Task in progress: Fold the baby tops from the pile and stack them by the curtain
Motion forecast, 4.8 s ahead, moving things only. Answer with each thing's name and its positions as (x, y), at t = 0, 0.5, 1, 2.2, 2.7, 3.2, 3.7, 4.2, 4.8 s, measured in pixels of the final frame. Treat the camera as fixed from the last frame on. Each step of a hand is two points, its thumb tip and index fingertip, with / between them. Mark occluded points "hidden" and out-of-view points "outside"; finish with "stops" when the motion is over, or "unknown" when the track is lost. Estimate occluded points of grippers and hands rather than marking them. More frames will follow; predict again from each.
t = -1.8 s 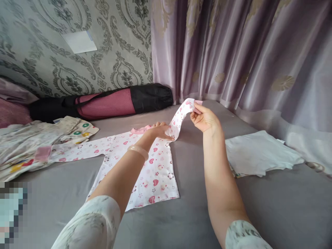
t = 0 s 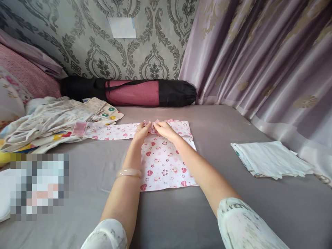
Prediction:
left hand: (152, 121)/(151, 124) (151, 127)/(149, 122) (150, 127)/(151, 117) (156, 131)/(151, 125) (155, 130)/(149, 124) (156, 128)/(150, 123) (155, 128)/(150, 123) (133, 124)/(127, 120) (117, 124)/(114, 124)
right hand: (153, 123)/(153, 130) (157, 132)/(156, 125) (154, 132)/(152, 125) (177, 130)/(183, 123) (178, 127)/(182, 121) (176, 125)/(179, 120) (173, 126)/(174, 120) (169, 127)/(170, 121) (148, 131)/(148, 125)

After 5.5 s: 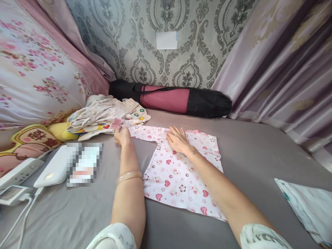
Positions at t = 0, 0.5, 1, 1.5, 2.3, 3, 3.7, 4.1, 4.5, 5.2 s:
right hand: (167, 136)/(166, 133) (159, 135)/(160, 134) (158, 136)/(160, 133) (153, 139)/(160, 131) (203, 131)/(192, 132) (200, 134)/(202, 137) (211, 139)/(208, 139) (208, 139)/(209, 132) (188, 142)/(186, 133) (191, 141)/(191, 134)

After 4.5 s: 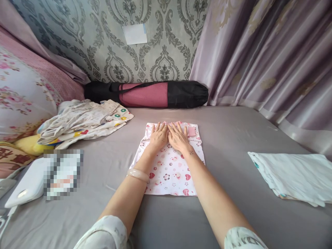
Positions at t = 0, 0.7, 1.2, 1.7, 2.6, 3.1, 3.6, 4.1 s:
left hand: (167, 132)/(168, 125) (166, 131)/(165, 125) (164, 130)/(161, 124) (161, 129)/(158, 124) (158, 130)/(156, 125) (157, 129)/(156, 125) (160, 128)/(159, 123) (166, 132)/(164, 127)
right hand: (170, 133)/(168, 125) (173, 132)/(173, 125) (177, 130)/(178, 124) (180, 129)/(184, 124) (178, 130)/(178, 124) (163, 130)/(162, 123) (167, 128)/(167, 120) (176, 130)/(178, 124)

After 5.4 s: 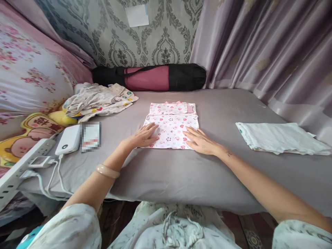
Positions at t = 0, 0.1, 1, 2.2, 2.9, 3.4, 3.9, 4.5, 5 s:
pink patterned baby top: (172, 126) (171, 126) (170, 127) (169, 115) (171, 112) stops
left hand: (158, 138)/(158, 126) (154, 142)/(155, 131) (135, 144)/(144, 142) (143, 106)/(145, 107) (148, 101)/(147, 102) (149, 102)/(148, 103) (149, 105)/(145, 105) (168, 110)/(167, 104) (168, 111)/(164, 106)
right hand: (186, 142)/(182, 133) (188, 146)/(183, 137) (202, 147)/(191, 142) (194, 108)/(193, 108) (192, 102)/(194, 104) (193, 104)/(195, 106) (194, 104)/(196, 107) (170, 112)/(167, 105) (170, 110)/(169, 106)

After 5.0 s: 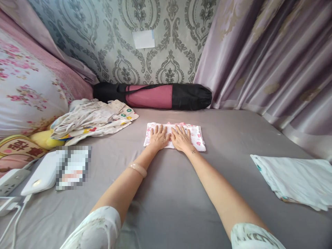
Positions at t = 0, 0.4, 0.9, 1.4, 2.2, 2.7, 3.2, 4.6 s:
left hand: (170, 135)/(166, 128) (164, 133)/(157, 126) unknown
right hand: (173, 134)/(172, 128) (182, 134)/(184, 127) (189, 133)/(194, 128) (186, 133)/(190, 126) (181, 134)/(182, 128) (178, 132)/(179, 126) (176, 133)/(177, 127) (159, 131)/(160, 125)

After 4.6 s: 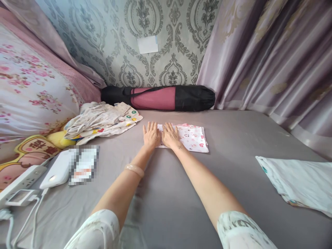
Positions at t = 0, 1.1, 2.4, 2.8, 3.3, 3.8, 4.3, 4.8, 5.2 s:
pink patterned baby top: (177, 138) (178, 137) (177, 137) (176, 138) (178, 137) (177, 138) (177, 137) (180, 128) (183, 147)
left hand: (158, 130)/(157, 124) (166, 133)/(164, 127) (181, 136)/(179, 130) (192, 137)/(189, 130) (184, 135)/(183, 129) unknown
right hand: (163, 132)/(164, 126) (169, 133)/(170, 128) (185, 134)/(187, 128) (195, 135)/(197, 128) (195, 133)/(196, 129) (197, 131)/(196, 127) (197, 131)/(197, 127) (208, 122)/(206, 118) (217, 155)/(208, 152)

